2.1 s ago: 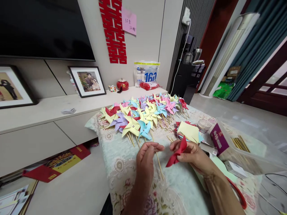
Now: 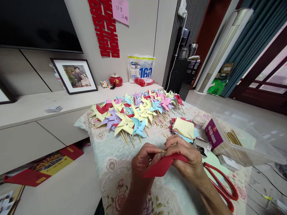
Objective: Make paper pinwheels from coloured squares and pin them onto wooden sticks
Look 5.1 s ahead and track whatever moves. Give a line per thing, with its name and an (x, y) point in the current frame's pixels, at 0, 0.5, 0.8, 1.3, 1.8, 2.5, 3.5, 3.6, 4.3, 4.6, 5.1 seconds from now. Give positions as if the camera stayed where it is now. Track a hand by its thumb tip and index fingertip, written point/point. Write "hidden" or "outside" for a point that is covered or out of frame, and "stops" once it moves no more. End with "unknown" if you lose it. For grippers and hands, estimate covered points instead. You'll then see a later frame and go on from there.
red paper pinwheel: (165, 164) (164, 163) (163, 163) (162, 162) (162, 162) (162, 161) (162, 161) (162, 161) stops
left hand: (160, 154)/(161, 153) (162, 153)/(161, 155) (163, 153)/(161, 155) (161, 153)/(160, 156) (159, 154)/(160, 156) (159, 154)/(161, 156) (158, 156)/(161, 155) (158, 156)/(161, 155) (157, 157)/(161, 155) stops
right hand: (166, 156)/(164, 157) (166, 156)/(165, 158) (166, 157)/(165, 159) (165, 157)/(164, 159) (164, 156)/(164, 159) (164, 154)/(163, 158) (165, 153)/(163, 158) (164, 153)/(163, 158) (164, 152)/(163, 153) (164, 152)/(161, 153) (163, 150)/(161, 151)

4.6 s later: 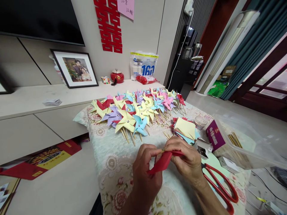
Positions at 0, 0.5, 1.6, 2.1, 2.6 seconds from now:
red paper pinwheel: (164, 160) (163, 159) (167, 153) (168, 195) (166, 208)
left hand: (159, 156)/(164, 155) (158, 156)/(163, 153) (160, 160)/(165, 160) (167, 212)/(165, 208) outside
right hand: (167, 152)/(165, 153) (167, 150)/(165, 151) (166, 152)/(167, 154) (173, 209)/(166, 197) (176, 202)/(173, 192)

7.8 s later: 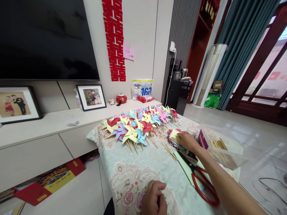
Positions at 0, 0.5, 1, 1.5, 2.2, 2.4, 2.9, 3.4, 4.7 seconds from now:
yellow paper square: (175, 135) (175, 135) (180, 126) (155, 179) (155, 177) stops
right hand: (177, 141)/(178, 139) (177, 138)/(179, 137) (186, 129)/(184, 130) (169, 185)/(162, 186) (167, 188)/(163, 173) (166, 182)/(162, 166) (163, 175)/(161, 162) (163, 173)/(160, 163) (164, 191)/(155, 184)

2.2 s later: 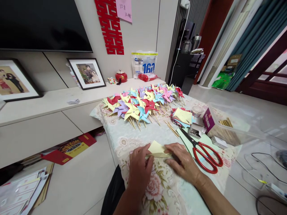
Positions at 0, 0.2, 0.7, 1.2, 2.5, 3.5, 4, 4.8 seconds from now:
left hand: (149, 156)/(150, 145) (148, 155)/(149, 145) (148, 152)/(149, 145) (146, 154)/(149, 145) (158, 168)/(157, 154) (162, 175)/(159, 159) (161, 173)/(157, 157) (159, 171)/(156, 155)
right hand: (168, 159)/(164, 147) (167, 154)/(164, 142) (165, 149)/(163, 138) (164, 147)/(162, 138) (165, 161)/(157, 156) (164, 161)/(157, 156) (164, 161)/(158, 155) (174, 161)/(166, 155)

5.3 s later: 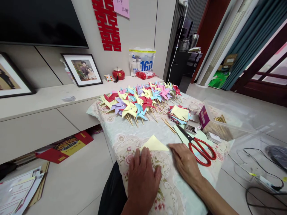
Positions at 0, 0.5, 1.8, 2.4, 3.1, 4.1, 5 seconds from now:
yellow paper square: (154, 145) (152, 143) (157, 153) (157, 158) (158, 159) (155, 155) (155, 155)
left hand: (154, 163)/(149, 150) (154, 164)/(149, 150) (156, 155)/(154, 157) (155, 154)/(153, 155) (155, 152)/(153, 151) (148, 153)/(153, 148) (151, 161)/(153, 150)
right hand: (176, 151)/(168, 146) (158, 144)/(157, 135) (157, 149)/(158, 148) (157, 152)/(157, 151) (156, 151)/(154, 154) (159, 147)/(155, 140) (157, 156)/(152, 151)

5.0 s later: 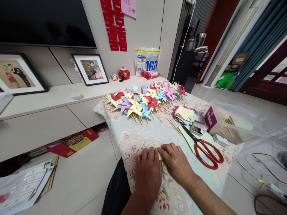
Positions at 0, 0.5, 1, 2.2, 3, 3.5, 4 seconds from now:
yellow paper square: (159, 155) (161, 154) (160, 153) (164, 155) (161, 153) (165, 152) (160, 151)
left hand: (155, 160)/(157, 150) (157, 161)/(158, 148) (157, 163)/(156, 149) (150, 157)/(152, 144) (162, 157)/(160, 149) (161, 155)/(160, 158) (155, 153)/(154, 152)
right hand: (162, 156)/(157, 150) (166, 157)/(160, 151) (173, 159)/(164, 152) (168, 151)/(168, 150) (165, 157)/(165, 156) (164, 160)/(166, 157) (204, 152)/(202, 150)

